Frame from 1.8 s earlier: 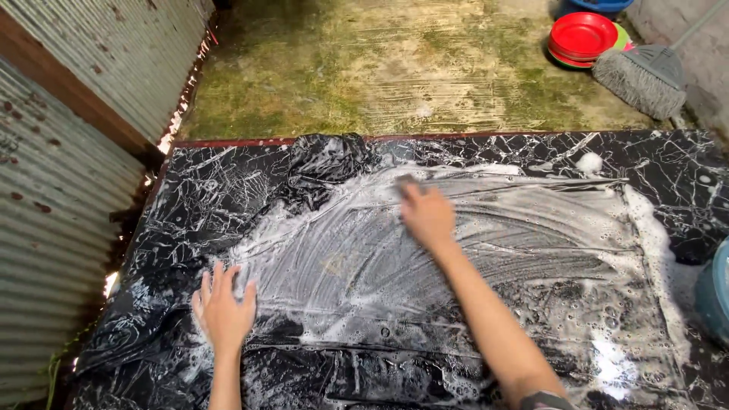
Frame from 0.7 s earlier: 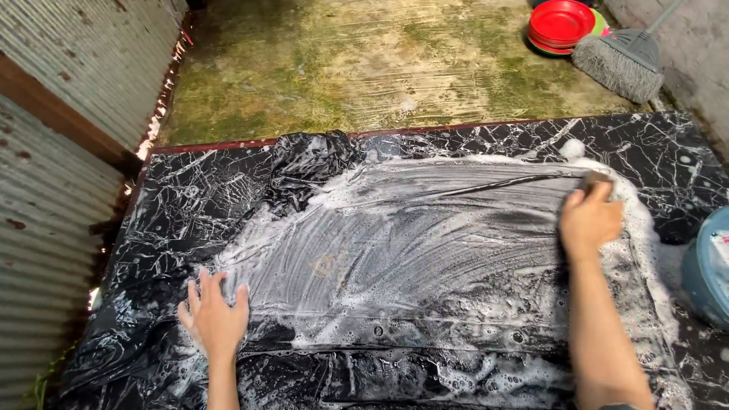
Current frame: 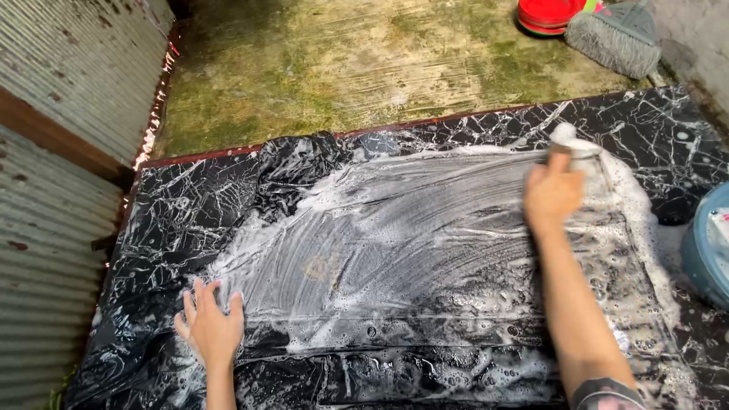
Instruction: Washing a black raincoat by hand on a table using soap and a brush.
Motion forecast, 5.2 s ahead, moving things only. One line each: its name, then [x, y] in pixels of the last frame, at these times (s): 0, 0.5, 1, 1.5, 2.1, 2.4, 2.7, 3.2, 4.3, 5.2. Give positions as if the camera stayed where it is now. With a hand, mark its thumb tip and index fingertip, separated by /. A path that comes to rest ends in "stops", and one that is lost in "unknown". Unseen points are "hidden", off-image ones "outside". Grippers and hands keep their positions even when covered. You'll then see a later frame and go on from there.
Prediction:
black raincoat: [410, 273] [416, 279] [413, 287] [404, 277] [452, 273] [458, 280] [463, 285] [460, 277] [461, 284] [467, 290]
wooden scrub brush: [558, 157] [627, 226] [606, 288] [654, 296] [664, 290] [605, 285] [452, 277] [442, 250] [517, 247] [540, 278]
left hand: [237, 297]/[217, 284] [236, 295]/[217, 281] [220, 307]/[185, 297] [90, 333]/[93, 343] [565, 309]/[564, 287] [474, 374]/[461, 333] [412, 408]/[405, 367] [395, 394]/[409, 368] [402, 401]/[413, 369] [431, 388]/[434, 358]
right hand: [530, 171]/[546, 165] [579, 236]/[594, 231] [589, 308]/[602, 296] [639, 311]/[657, 298] [644, 307]/[669, 301] [580, 305]/[597, 289] [465, 281]/[469, 287] [427, 279]/[432, 265] [496, 269]/[508, 261] [528, 304]/[538, 297]

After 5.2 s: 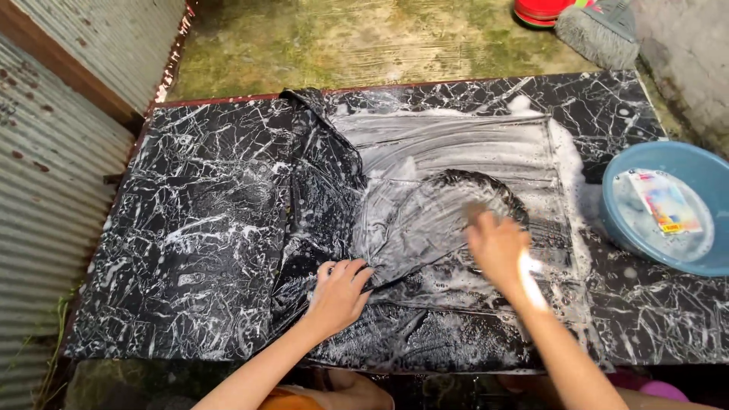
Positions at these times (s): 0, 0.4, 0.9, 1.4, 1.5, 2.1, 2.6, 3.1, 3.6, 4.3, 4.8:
wooden scrub brush: [477, 216] [488, 247] [443, 233] [408, 234] [432, 223] [500, 187] [556, 210] [456, 210] [490, 198] [516, 215] [524, 215]
left hand: [370, 294]/[374, 270] [412, 260]/[423, 247] [417, 209]/[411, 212] [367, 241]/[368, 242] [361, 237]/[364, 239] [382, 235]/[376, 238] [439, 199]/[432, 182] [441, 280]/[448, 260] [396, 273]/[409, 259] [417, 216]/[417, 184] [478, 258]/[483, 207]
right hand: [464, 238]/[475, 234] [489, 258]/[497, 254] [444, 246]/[452, 233] [419, 238]/[423, 228] [437, 227]/[444, 224] [489, 204]/[504, 189] [558, 219]/[565, 211] [449, 238]/[451, 222] [471, 219]/[478, 208] [527, 216]/[520, 208] [536, 217]/[531, 200]

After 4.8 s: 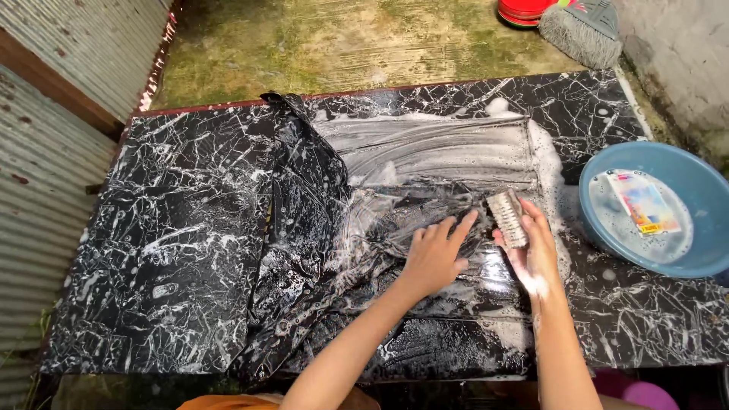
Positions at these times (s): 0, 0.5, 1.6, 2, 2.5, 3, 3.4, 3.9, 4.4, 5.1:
black raincoat: [399, 239] [407, 242] [409, 237] [409, 242] [406, 242] [403, 222] [404, 240] [405, 243] [405, 245] [401, 241]
wooden scrub brush: [507, 219] [450, 307] [513, 238] [513, 238] [513, 238] [513, 238] [462, 227] [399, 214] [463, 195] [513, 202]
left hand: [465, 262]/[469, 210] [428, 244]/[417, 231] [384, 235]/[390, 217] [396, 258]/[381, 226] [389, 259]/[383, 224] [325, 208]/[332, 202] [377, 278]/[393, 261] [383, 287]/[416, 274] [385, 298]/[409, 281] [380, 263]/[383, 260]
right hand: [524, 218]/[519, 201] [461, 303]/[444, 288] [460, 262]/[468, 263] [501, 214]/[489, 206] [512, 191]/[464, 174] [471, 112]/[466, 113] [482, 193]/[496, 175] [426, 236]/[437, 222] [461, 219]/[470, 209] [526, 198]/[548, 191]

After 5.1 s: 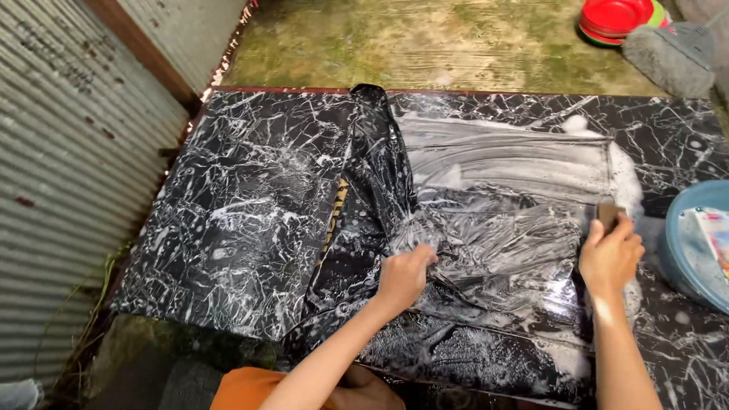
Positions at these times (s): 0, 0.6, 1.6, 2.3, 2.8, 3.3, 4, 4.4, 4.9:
black raincoat: [456, 245] [461, 255] [467, 176] [472, 205] [474, 214] [474, 211] [461, 219] [446, 215] [456, 210]
wooden scrub brush: [609, 218] [690, 333] stops
left hand: [431, 263]/[434, 261] [302, 314]/[303, 303] [204, 106]/[248, 70] unknown
right hand: [592, 222]/[617, 218] [609, 353]/[655, 357] outside unknown

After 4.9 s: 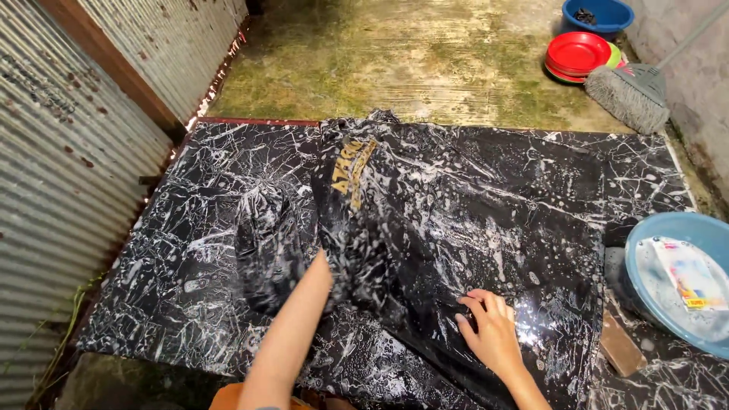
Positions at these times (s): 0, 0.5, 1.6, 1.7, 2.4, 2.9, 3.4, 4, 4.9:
black raincoat: [439, 233] [425, 231] [416, 237] [409, 238] [404, 226] [406, 224] [397, 223] [379, 221] [354, 206]
wooden scrub brush: [620, 344] [620, 344] [620, 344] [633, 335] [446, 231] [316, 224] [263, 273] [271, 159] [194, 175]
left hand: [311, 190]/[311, 182] [147, 163]/[125, 141] [258, 262]/[257, 271] [279, 248]/[287, 259] [291, 237]/[278, 228] [286, 304]/[274, 303] [234, 282]/[248, 291] [229, 287]/[218, 293] [201, 299]/[189, 298]
right hand: [458, 317]/[462, 301] [469, 310]/[469, 302] [580, 282]/[585, 265] [601, 313]/[618, 293] [456, 241]/[462, 229] [353, 246]/[350, 232] [314, 261]/[317, 258] [321, 190]/[325, 179] [227, 202]/[232, 195]

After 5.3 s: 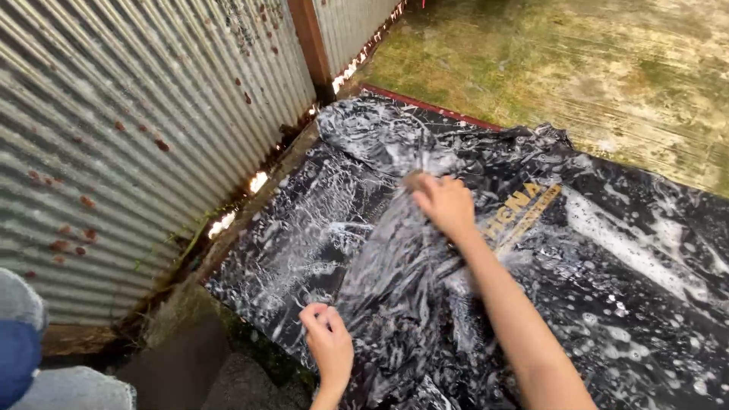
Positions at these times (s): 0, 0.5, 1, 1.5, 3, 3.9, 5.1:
black raincoat: [535, 285] [543, 293] [547, 301] [551, 315] [564, 366] [577, 369] [548, 341]
wooden scrub brush: [417, 182] [438, 197] [481, 267] [555, 330] outside outside [603, 338]
left hand: [329, 311]/[320, 310] [327, 315]/[320, 314] [326, 313]/[321, 308] [328, 311]/[324, 303] outside/[620, 393] outside outside
right hand: [407, 206]/[412, 196] [427, 215]/[437, 211] [491, 285]/[489, 271] [527, 349]/[534, 333] outside outside [584, 361]/[592, 351]

